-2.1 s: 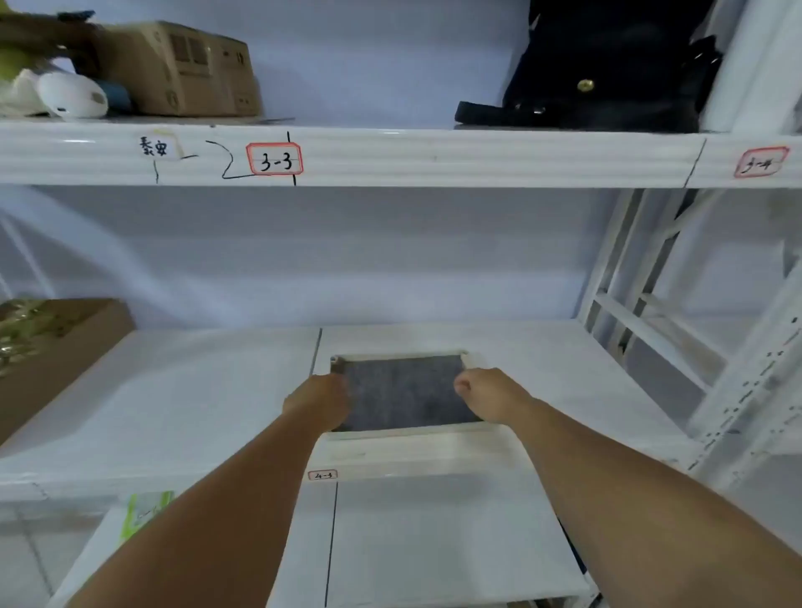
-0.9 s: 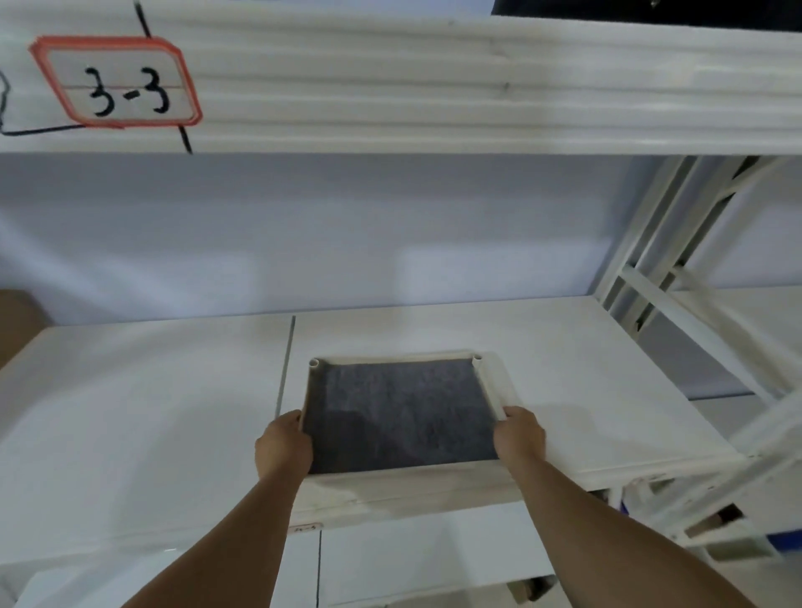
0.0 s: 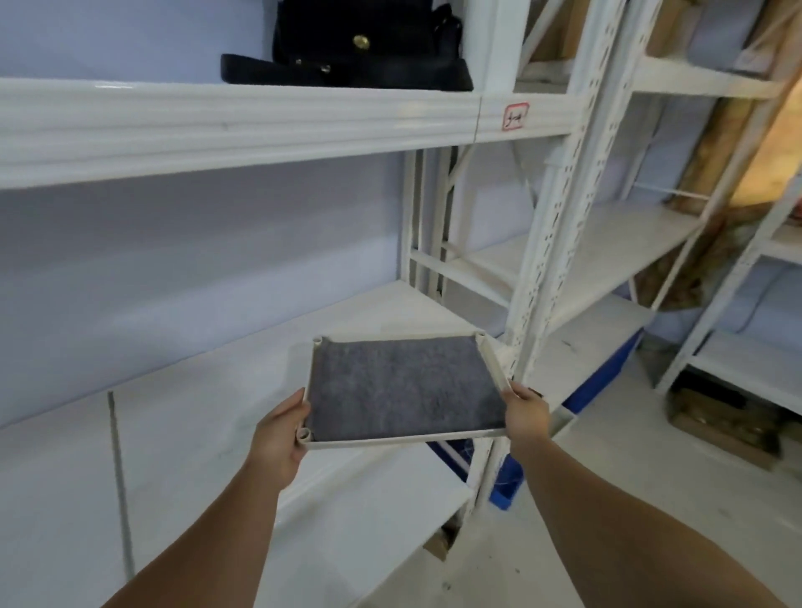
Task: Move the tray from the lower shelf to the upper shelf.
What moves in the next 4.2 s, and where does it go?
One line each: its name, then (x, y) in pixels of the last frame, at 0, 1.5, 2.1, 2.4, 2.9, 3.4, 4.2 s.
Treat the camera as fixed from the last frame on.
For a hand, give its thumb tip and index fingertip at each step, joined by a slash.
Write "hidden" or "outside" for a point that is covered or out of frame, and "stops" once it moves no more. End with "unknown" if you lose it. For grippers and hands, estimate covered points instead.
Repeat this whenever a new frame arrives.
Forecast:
white tray with gray liner: (403, 387) outside outside outside outside outside outside
left hand: (310, 407)/(308, 386) (801, 350)/(789, 333) outside outside outside outside outside
right hand: (509, 390)/(504, 381) outside outside outside outside outside outside

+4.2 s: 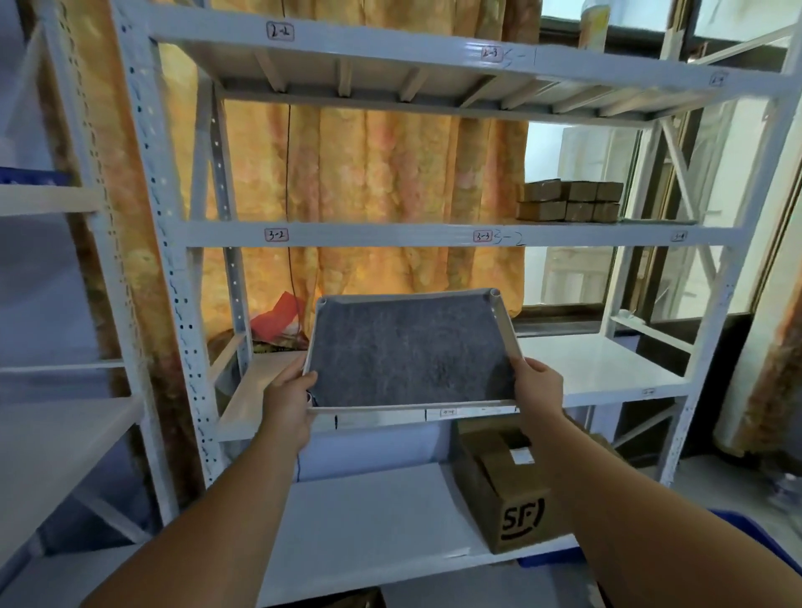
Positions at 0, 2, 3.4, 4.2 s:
white tray with gray liner: (411, 351) (448, 185) (472, 207) (474, 208)
left hand: (315, 374)/(313, 353) (389, 189)/(389, 188) (406, 213)/(411, 211) (413, 215)/(416, 214)
right hand: (515, 358)/(506, 360) (500, 194)/(501, 191) (511, 209)/(514, 215) (513, 207)/(517, 212)

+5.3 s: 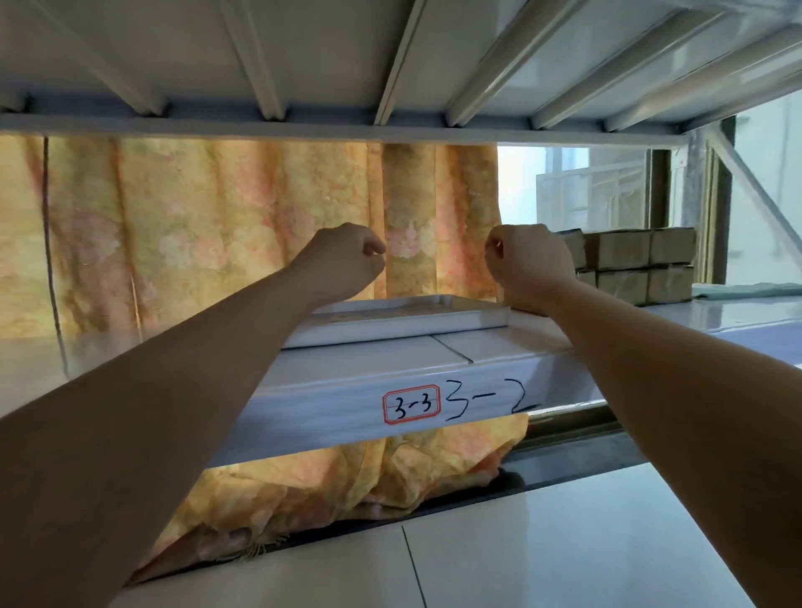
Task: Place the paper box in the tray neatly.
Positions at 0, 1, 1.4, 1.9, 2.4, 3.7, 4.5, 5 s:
small brown cardboard box: (573, 248) (620, 245) (615, 248) (557, 224) (446, 256) (319, 302) (311, 313) (308, 314)
small brown cardboard box: (619, 249) (620, 250) (616, 255) (588, 232) (514, 245) (397, 278) (391, 300) (383, 302)
left hand: (383, 249)/(385, 242) (605, 218)/(551, 227) (589, 234)/(569, 251) (552, 193)/(492, 194) (450, 226)/(400, 236) (352, 275)/(317, 288) (356, 279)/(305, 312) (343, 282)/(318, 287)
right hand: (498, 241)/(494, 251) (579, 222)/(593, 215) (571, 242)/(575, 225) (558, 222)/(571, 214) (474, 225)/(485, 224) (372, 258)/(395, 254) (343, 273)/(366, 284) (350, 280)/(367, 292)

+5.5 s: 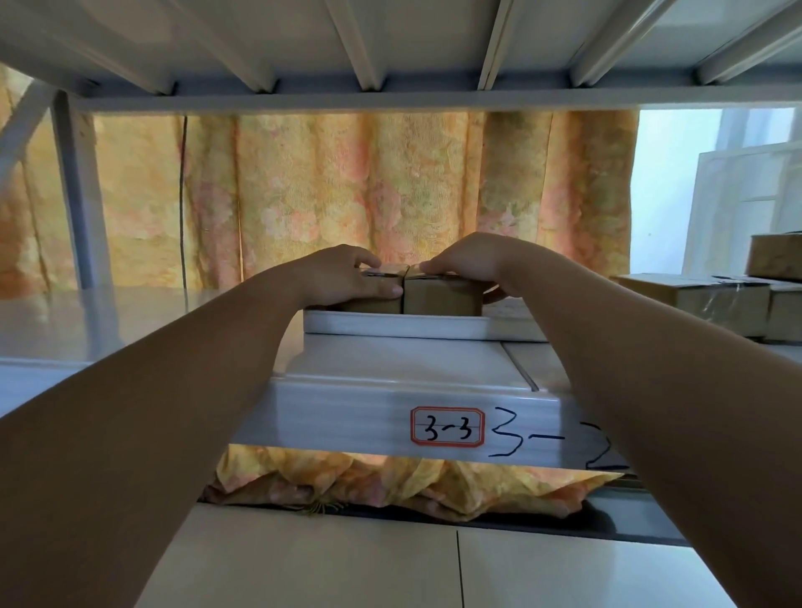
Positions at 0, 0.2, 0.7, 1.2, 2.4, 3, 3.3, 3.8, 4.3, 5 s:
small brown cardboard box: (777, 256) (777, 256) (777, 256) (777, 256) (777, 256) (777, 256) (735, 266) (701, 240) (601, 213) (518, 222)
small brown cardboard box: (699, 305) (699, 305) (699, 305) (699, 305) (699, 305) (699, 305) (722, 312) (722, 301) (664, 245) (552, 296)
left hand: (403, 285)/(384, 261) (399, 304)/(383, 263) (402, 311)/(396, 269) (413, 296)/(404, 264) (559, 215)/(572, 208) (770, 231)/(708, 238) (793, 274)/(694, 265) (769, 263)/(688, 239) (703, 213)/(638, 186) (593, 266)/(529, 249)
right hand: (416, 267)/(435, 282) (417, 268)/(436, 280) (419, 271)/(435, 285) (425, 269)/(441, 284) (598, 223)/(598, 225) outside outside outside (724, 193)/(746, 168) (611, 201)/(620, 195)

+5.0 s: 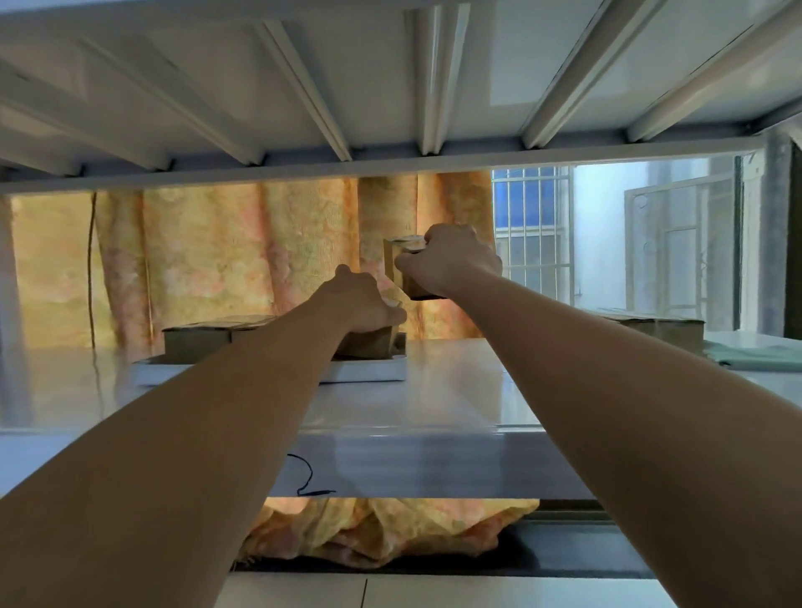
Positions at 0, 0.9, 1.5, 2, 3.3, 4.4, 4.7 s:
small brown cardboard box: (411, 267) (410, 273) (394, 289) (352, 286) (267, 293) (242, 295) (242, 295)
small brown cardboard box: (370, 340) (367, 335) (366, 333) (334, 336) stops
left hand: (404, 311)/(366, 297) (388, 355)/(362, 311) (397, 338)/(354, 320) (274, 307)/(290, 287) (180, 298)/(193, 284) (290, 261)/(308, 218) (462, 267)/(472, 235)
right hand: (398, 257)/(427, 248) (403, 262)/(431, 250) (392, 275)/(416, 268) (338, 274)/(367, 271) (176, 277)/(214, 268) (340, 244)/(355, 225) (538, 271)/(535, 277)

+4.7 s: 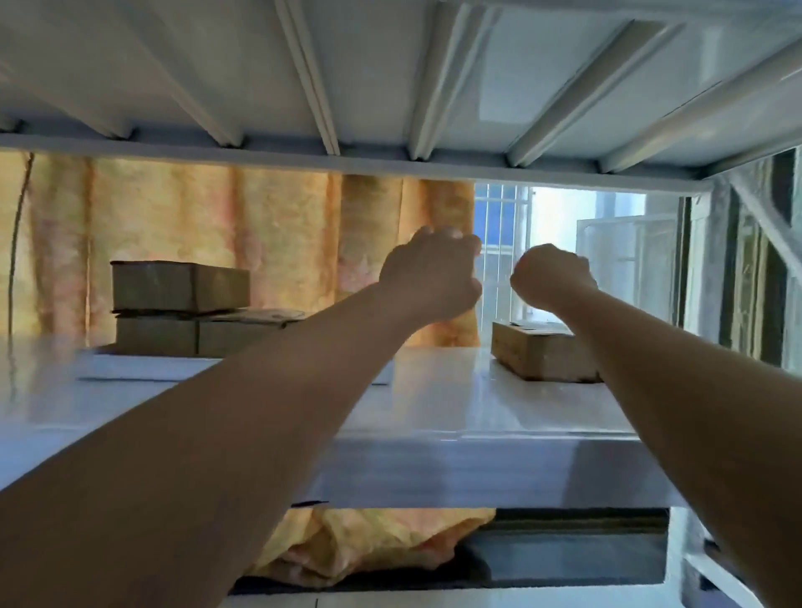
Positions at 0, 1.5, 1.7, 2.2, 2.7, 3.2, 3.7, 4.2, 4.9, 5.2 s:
small brown cardboard box: (541, 351) (550, 349) (556, 328) (589, 285) (578, 292) (564, 282) (522, 256) (359, 245) (285, 286) (280, 300)
small brown cardboard box: hidden (635, 352) (642, 337) (643, 331) (646, 329) (640, 297) (624, 276) (468, 260) (336, 273) (334, 283)
left hand: (467, 271)/(475, 240) (608, 313)/(545, 315) (597, 286)/(547, 285) (619, 258)/(585, 252) (604, 269)/(573, 266) (601, 266)/(561, 243) (574, 273)/(528, 234) (401, 232)/(363, 210) (310, 254)/(278, 252) (313, 260)/(270, 264)
right hand: (530, 282)/(527, 287) (601, 313)/(611, 331) (622, 294)/(622, 313) (630, 285)/(630, 305) (628, 279)/(628, 290) (639, 262)/(628, 277) (595, 282)/(614, 257) (435, 249)/(461, 234) (301, 266)/(358, 251) (308, 264)/(359, 269)

